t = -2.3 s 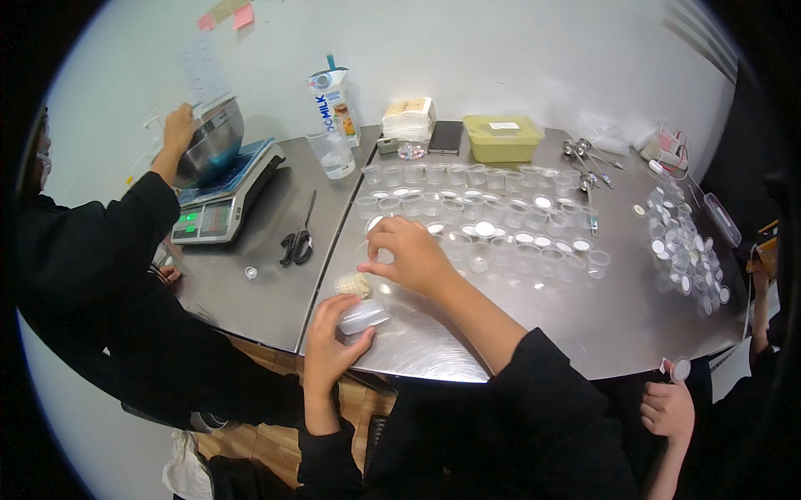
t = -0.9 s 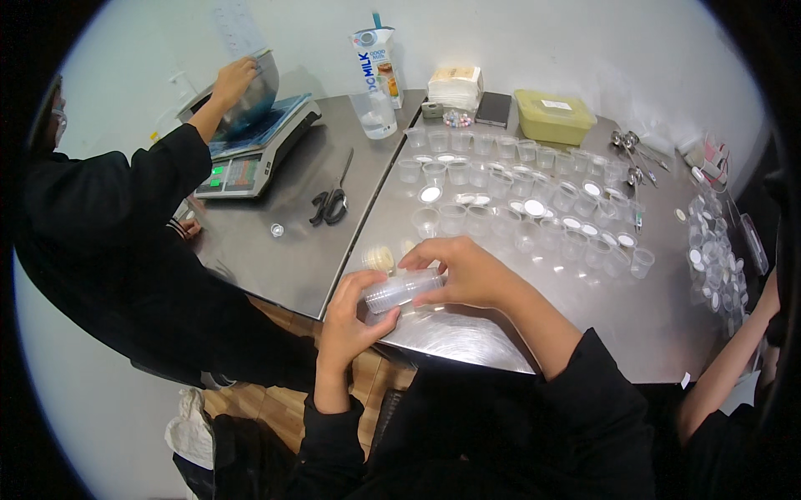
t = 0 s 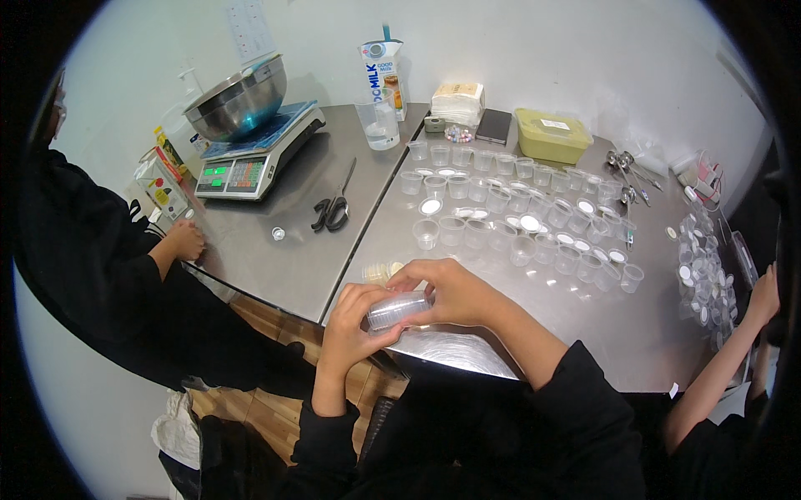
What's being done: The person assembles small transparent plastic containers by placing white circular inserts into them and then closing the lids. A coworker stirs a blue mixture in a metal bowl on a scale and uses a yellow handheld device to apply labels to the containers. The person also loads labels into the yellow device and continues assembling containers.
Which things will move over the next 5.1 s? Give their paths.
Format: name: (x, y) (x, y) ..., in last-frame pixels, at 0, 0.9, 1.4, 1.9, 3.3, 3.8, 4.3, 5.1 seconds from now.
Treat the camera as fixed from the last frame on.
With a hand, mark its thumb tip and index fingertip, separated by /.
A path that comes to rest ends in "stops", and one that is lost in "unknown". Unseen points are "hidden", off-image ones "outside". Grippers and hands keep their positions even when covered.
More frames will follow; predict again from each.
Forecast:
stack of clear plastic cups: (396, 310) (365, 310) (368, 311) (368, 315) (356, 309) (364, 315) (360, 308) (361, 307)
small clear lidded cup: (427, 299) (404, 225) (411, 235) stops
left hand: (400, 325)/(392, 295) (378, 321)/(364, 292) (379, 321)/(365, 292) (377, 318)/(359, 292) (386, 323)/(366, 299) (379, 326)/(359, 300) (366, 316)/(345, 292) (365, 319)/(346, 294)
right hand: (408, 326)/(394, 287) (389, 242)/(397, 234) (402, 251)/(406, 235) (371, 323)/(357, 287) (379, 245)/(384, 236) unknown

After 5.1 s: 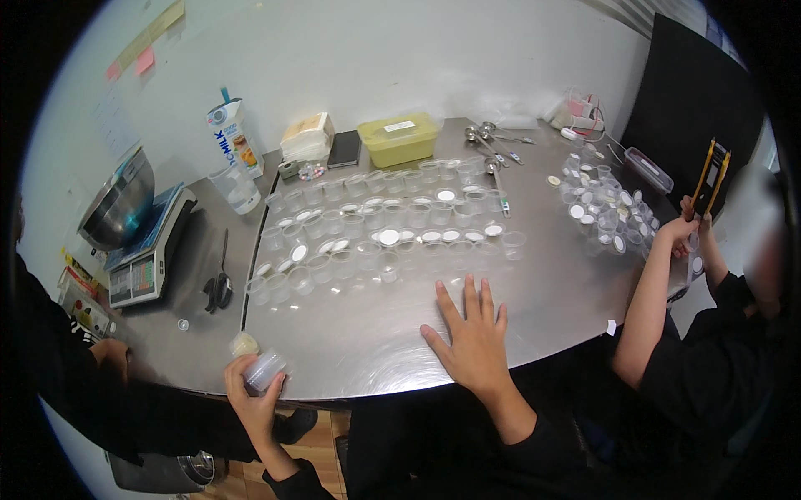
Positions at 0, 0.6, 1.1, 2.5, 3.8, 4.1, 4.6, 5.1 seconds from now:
yellow label gun: (711, 179) (711, 179) (711, 179) (527, 286) (552, 297) (582, 286) (580, 289) (576, 275)
white label strip: hidden hidden hidden hidden (584, 390) (595, 403) (565, 462) (593, 441)
left hand: (279, 377)/(252, 361) (285, 378)/(257, 363) (286, 375)/(260, 360) (262, 365)/(244, 350) (575, 400)/(566, 369) (598, 402)/(596, 393) (542, 499)/(554, 467) outside/(455, 477)
right hand: (426, 331)/(446, 287) (392, 335)/(414, 290) (341, 341)/(358, 295) (586, 300)/(584, 267) (569, 370)/(557, 370) (590, 368)/(568, 367) (585, 391)/(562, 375) (596, 402)/(574, 386)

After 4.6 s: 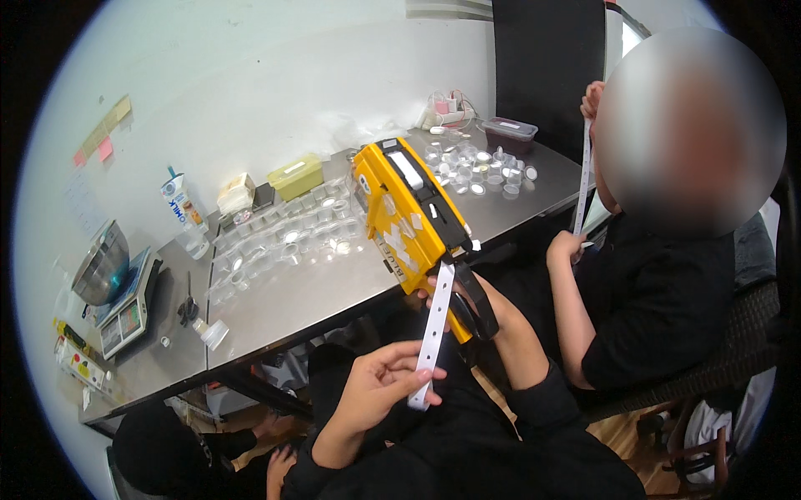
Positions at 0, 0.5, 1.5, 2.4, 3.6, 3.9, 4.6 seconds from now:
yellow label gun: (408, 215) (385, 214) (376, 392) (322, 410) (308, 396) (319, 398) (356, 403)
white label strip: (432, 335) (466, 321) (426, 382) (369, 385) (381, 376) (365, 368) (379, 365)
left hand: (424, 373)/(430, 347) (383, 427)/(382, 406) (375, 385)/(389, 368) (340, 424)/(338, 395) (344, 433)/(306, 397) (330, 407)/(332, 378) (350, 395)/(367, 386)
right hand: (433, 279)/(421, 281) (426, 273)/(422, 279) (399, 351)/(388, 336) (387, 429)/(382, 407) (406, 408)/(406, 395) (392, 406)/(372, 388) (375, 386)/(401, 386)

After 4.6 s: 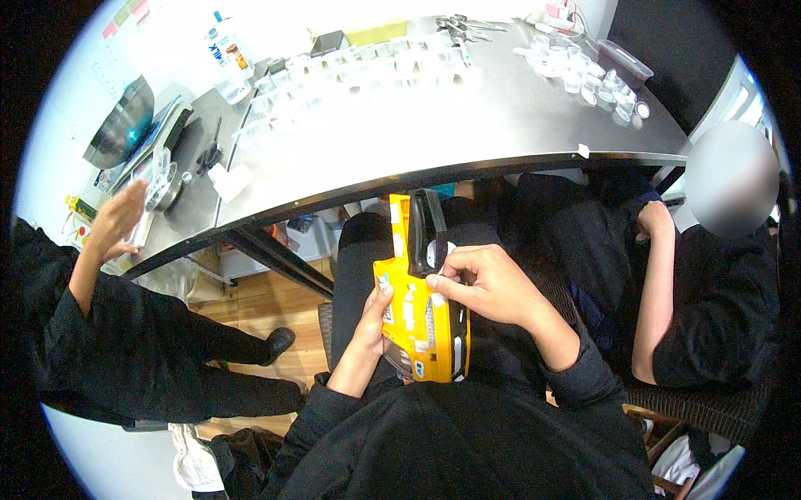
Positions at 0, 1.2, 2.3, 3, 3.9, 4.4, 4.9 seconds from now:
yellow label gun: (423, 312) (421, 313) (444, 318) (421, 320) (426, 317) (422, 294) (377, 269)
white label strip: (441, 255) (451, 255) (482, 294) (456, 281) (454, 285) (478, 304) (459, 313)
left hand: (385, 283)/(406, 275) (418, 245)/(410, 253) (463, 275)/(447, 267) (418, 253)/(417, 260) (400, 255)/(400, 253) (412, 250)/(400, 242) (364, 261)/(343, 217)
right hand: (430, 283)/(459, 289) (442, 339)/(444, 298) (459, 363)/(469, 330) (469, 382)/(488, 373) (508, 355)/(499, 332) (468, 318)/(463, 299) (507, 346)/(497, 328)

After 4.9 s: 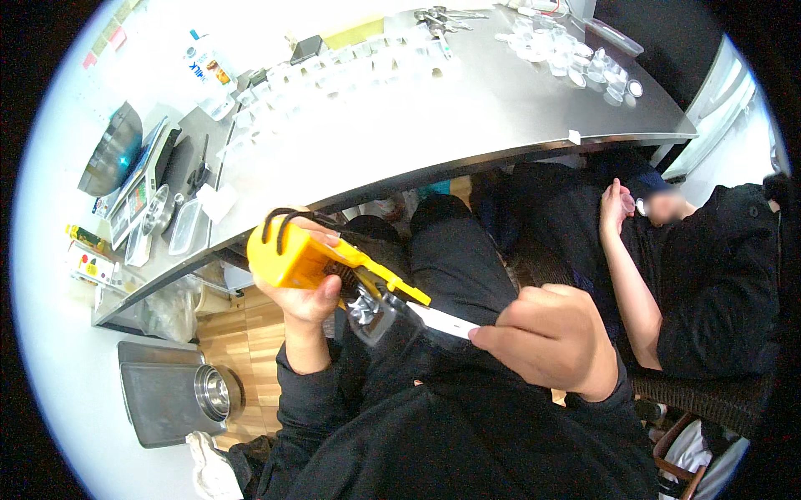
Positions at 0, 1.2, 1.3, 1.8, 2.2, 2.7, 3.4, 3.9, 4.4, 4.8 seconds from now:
yellow label gun: (357, 285) (390, 313) (390, 311) (392, 308) (386, 301) (382, 297) (394, 310) (416, 341) (403, 312) (394, 327)
white label strip: (446, 322) (457, 304) (458, 305) (475, 314) (456, 290) (451, 299) (459, 293) (457, 279) (409, 238) (375, 234)
left hand: (341, 279)/(321, 234) (373, 211)/(372, 234) (378, 215)/(373, 236) (391, 246)/(366, 249) (377, 233)/(364, 236) (370, 234)/(355, 237) (364, 300)/(338, 289) (405, 294)/(414, 282) (403, 277)/(407, 262) (390, 283)/(380, 261)
right hand: (497, 353)/(484, 336) (469, 313)/(454, 284) (469, 325)/(452, 294) (457, 332)/(446, 308) (446, 300)/(439, 294) (442, 317)/(434, 302) (460, 308)/(454, 285) (458, 296)/(449, 275) (421, 269)/(445, 225) (395, 266)/(400, 229)

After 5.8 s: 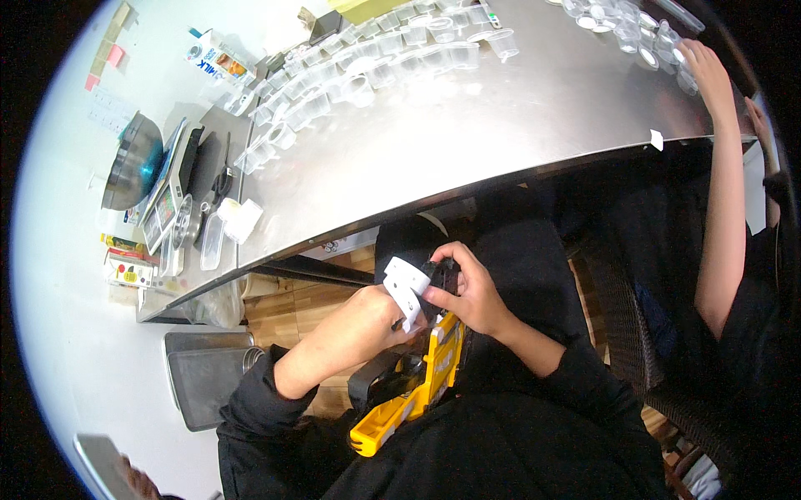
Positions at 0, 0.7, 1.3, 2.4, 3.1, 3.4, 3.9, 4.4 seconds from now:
yellow label gun: (425, 365) (425, 357) (424, 355) (448, 349) (468, 353) (475, 352) stops
white label strip: (404, 286) (402, 274) (398, 293) (427, 266) (470, 237) hidden hidden hidden
left hand: (414, 334)/(414, 320) (415, 318)/(417, 305) (407, 327)/(420, 309) (406, 326)/(401, 292) (446, 388)/(452, 300) (453, 384)/(456, 300) (467, 336)/(470, 287) (471, 321)/(473, 284)
right hand: (421, 292)/(432, 262) (427, 277)/(428, 260) (428, 277)/(429, 263) (455, 274)/(439, 270) (488, 274)/(465, 249) (493, 278)/(475, 238) (489, 320)/(484, 245) (493, 279)/(486, 237)

